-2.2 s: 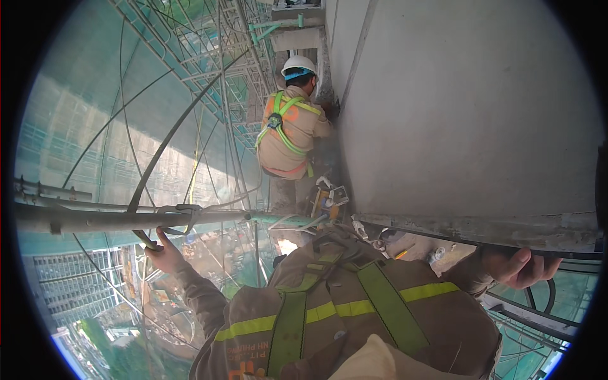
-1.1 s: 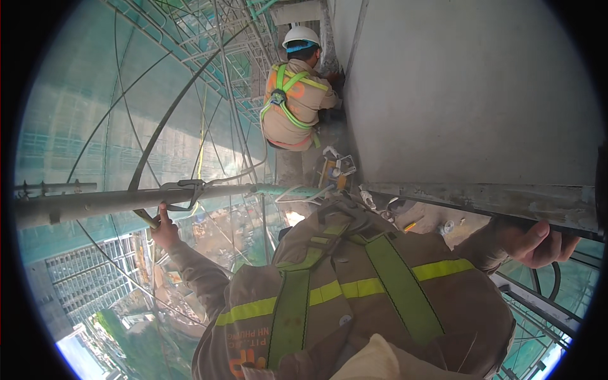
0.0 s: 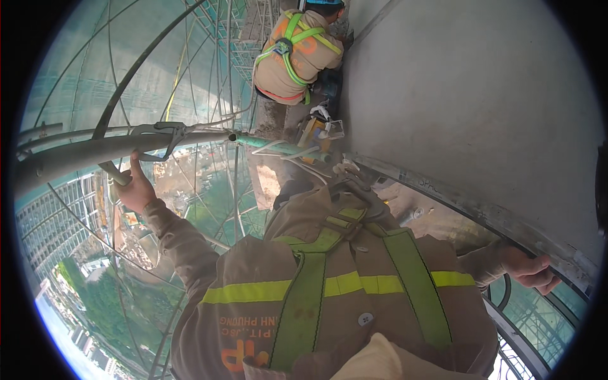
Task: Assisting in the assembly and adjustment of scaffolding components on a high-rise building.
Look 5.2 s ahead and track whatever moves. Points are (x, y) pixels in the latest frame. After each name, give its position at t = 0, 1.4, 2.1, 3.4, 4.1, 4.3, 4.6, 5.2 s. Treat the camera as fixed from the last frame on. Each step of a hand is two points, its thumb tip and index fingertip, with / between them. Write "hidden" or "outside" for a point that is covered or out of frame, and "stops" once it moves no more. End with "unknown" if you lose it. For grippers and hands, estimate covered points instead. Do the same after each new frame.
right hand: (548, 265)/(551, 249) (537, 250)/(538, 248) (535, 249)/(539, 248) (537, 250)/(537, 246) (536, 244)/(535, 247) (536, 246)/(535, 248) (534, 250)/(536, 249) (532, 251)/(532, 250)

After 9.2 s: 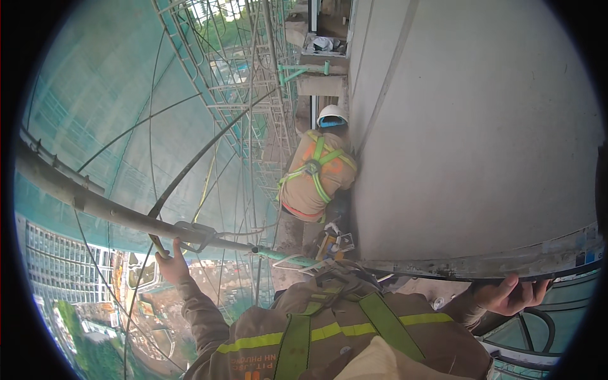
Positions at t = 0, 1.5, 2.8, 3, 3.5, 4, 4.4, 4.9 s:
left hand: (177, 240)/(166, 252) (175, 238)/(169, 252) (171, 236)/(172, 247) (171, 235)/(172, 247) stops
right hand: (517, 277)/(521, 277) (519, 271)/(523, 269) (518, 258)/(523, 259) (518, 257)/(523, 258) (518, 257)/(526, 258) (515, 249)/(553, 272) (509, 244)/(557, 260) (509, 245)/(558, 260)

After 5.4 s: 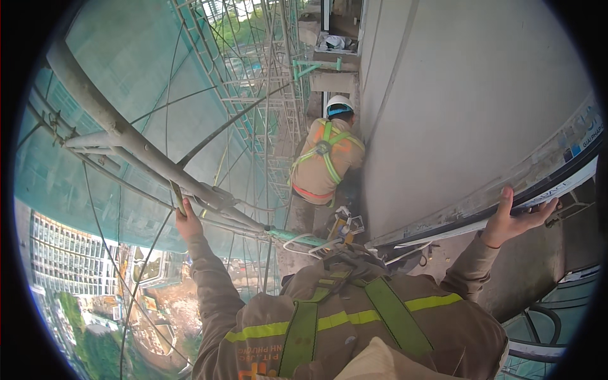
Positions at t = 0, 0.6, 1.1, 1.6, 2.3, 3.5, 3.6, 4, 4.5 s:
left hand: (186, 198)/(188, 209) (185, 199)/(185, 209) (187, 200)/(188, 209) (189, 198)/(192, 206) (189, 199)/(189, 207) (190, 209)/(186, 211) stops

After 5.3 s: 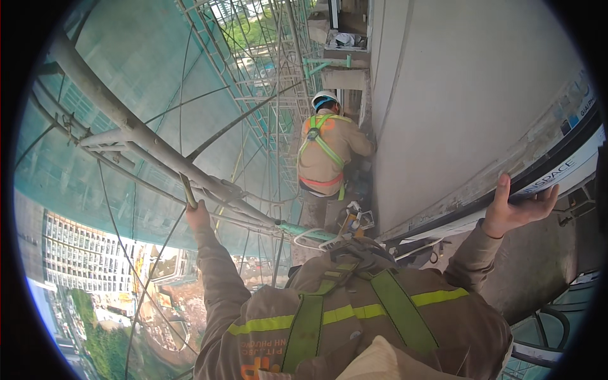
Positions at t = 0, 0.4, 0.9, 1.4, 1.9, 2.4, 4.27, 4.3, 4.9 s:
left hand: (200, 201)/(195, 202) (202, 204)/(200, 207) (198, 193)/(200, 203) (199, 189)/(200, 196) (200, 191)/(201, 199) (205, 195)/(204, 198) (198, 207)/(198, 211) stops

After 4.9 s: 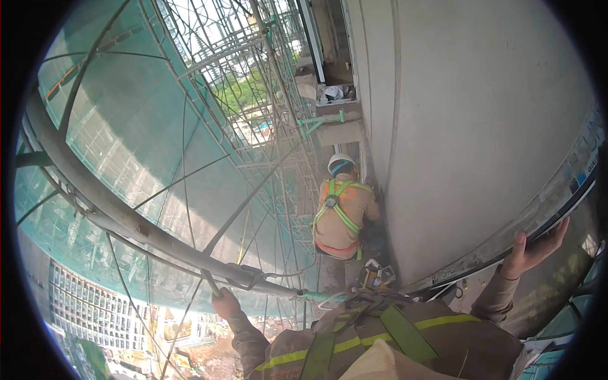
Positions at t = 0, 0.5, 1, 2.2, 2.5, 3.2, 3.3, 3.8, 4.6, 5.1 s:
right hand: (524, 230)/(565, 217) (517, 223)/(566, 215) (511, 221)/(567, 211) (515, 227)/(567, 210) (516, 234)/(564, 213) (516, 226)/(567, 213) (515, 228)/(566, 212) (517, 234)/(563, 216) (516, 227)/(563, 216) (514, 222)/(564, 211)

